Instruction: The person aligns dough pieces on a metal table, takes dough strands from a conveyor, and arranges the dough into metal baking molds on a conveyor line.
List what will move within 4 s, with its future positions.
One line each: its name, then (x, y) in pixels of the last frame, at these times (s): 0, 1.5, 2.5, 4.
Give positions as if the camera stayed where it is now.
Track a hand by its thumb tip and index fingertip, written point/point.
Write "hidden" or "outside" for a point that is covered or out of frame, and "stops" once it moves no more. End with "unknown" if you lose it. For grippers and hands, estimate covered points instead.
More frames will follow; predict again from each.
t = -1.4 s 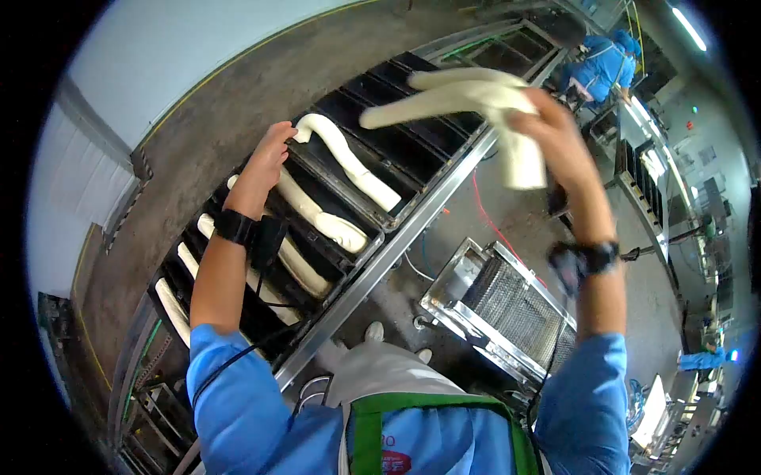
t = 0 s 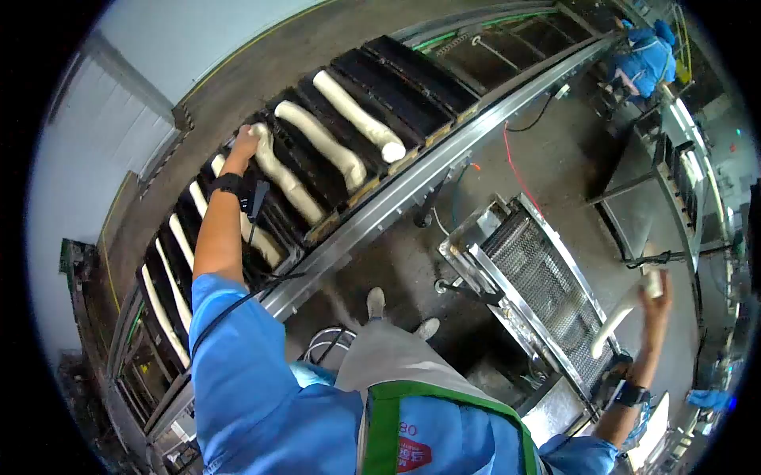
long dough strand: (358, 116) (358, 116) (258, 179) (355, 154)
long dough strand: (623, 311) (395, 108) (290, 154) (376, 119)
long dough strand: hidden (602, 331) (388, 100) (409, 123)
left hand: (257, 136)/(249, 126) (372, 151)/(370, 146) (296, 250)/(289, 246) (362, 120)/(362, 116)
right hand: (644, 290)/(662, 270) (585, 315)/(593, 304) (419, 129)/(419, 95) (406, 164)/(397, 157)

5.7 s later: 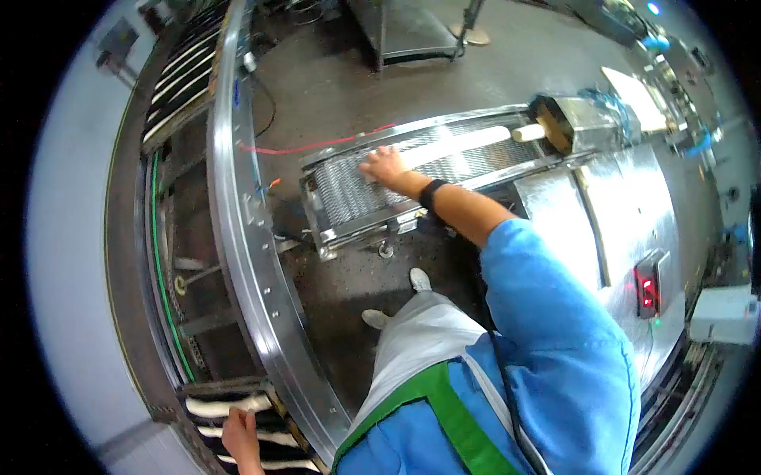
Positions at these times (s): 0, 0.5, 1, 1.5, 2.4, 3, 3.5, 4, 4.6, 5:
long dough strand: (446, 147) (598, 167) (602, 232) (588, 211) (585, 218) (595, 209) (582, 169) hidden hidden hidden
long dough strand: (529, 132) (529, 132) (525, 133) (506, 131) (472, 126) (468, 103) outside outside (164, 94) (154, 128)
long dough strand: hidden hidden hidden hidden (513, 135) (513, 135) (513, 135) (494, 126) (459, 115) (302, 15)
left hand: (250, 414)/(243, 419) (404, 230)/(394, 221) (500, 155)/(508, 132) (471, 142)/(476, 126) (425, 141)/(415, 133) (436, 109)/(424, 111) outside (182, 0)/(176, 8) (171, 100)/(170, 104) (181, 126)/(182, 131)
right hand: (372, 177)/(360, 167) (618, 206)/(623, 190) (593, 273)/(603, 261) (591, 238)/(596, 230) (588, 263)/(599, 251) (574, 213)/(581, 195) (527, 143)/(529, 127) (511, 128)/(511, 115) (485, 107)/(479, 97) (307, 4)/(307, 8)

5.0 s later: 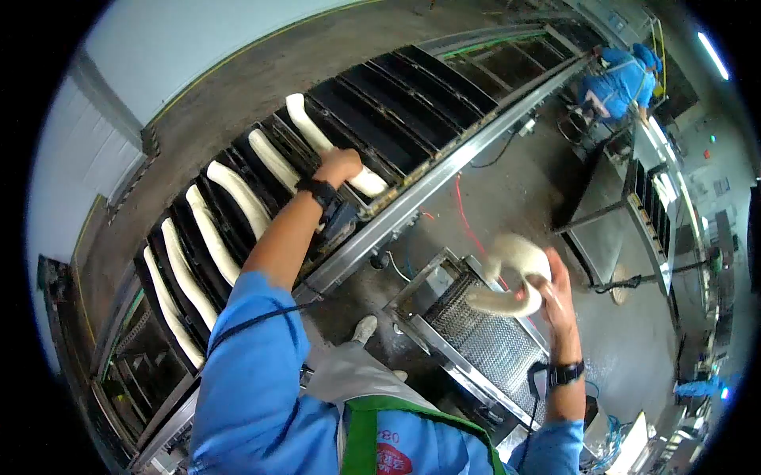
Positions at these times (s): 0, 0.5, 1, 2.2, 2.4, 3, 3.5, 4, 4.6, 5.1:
long dough strand: hidden hidden hidden (521, 450) (517, 450) (568, 420) (483, 100) (437, 119) stops
long dough strand: (521, 264) (360, 122) (350, 127) (374, 135) stops
long dough strand: hidden hidden hidden (539, 341) (542, 353) (581, 276) (405, 115) (367, 128) (351, 139) (370, 136)
long dough strand: hidden hidden hidden (546, 362) (546, 362) (546, 362) (546, 362) (546, 362) (558, 323) (525, 140)
left hand: (352, 167)/(350, 167) (334, 146)/(332, 144) (325, 154)/(316, 154) (509, 320)/(525, 310) (514, 339)/(519, 327) (593, 273)/(597, 252) (432, 121)/(429, 125) (384, 146)/(385, 139) (368, 153)/(357, 141) (403, 152)/(392, 134)
right hand: (533, 275)/(531, 262) (382, 130)/(389, 120) (376, 169)/(369, 147) (494, 448)/(506, 450) (481, 471)/outside (576, 419)/(580, 401) (489, 122)/(490, 109) (556, 275)/(559, 262) (580, 316)/(583, 309) (560, 126)/(549, 119)

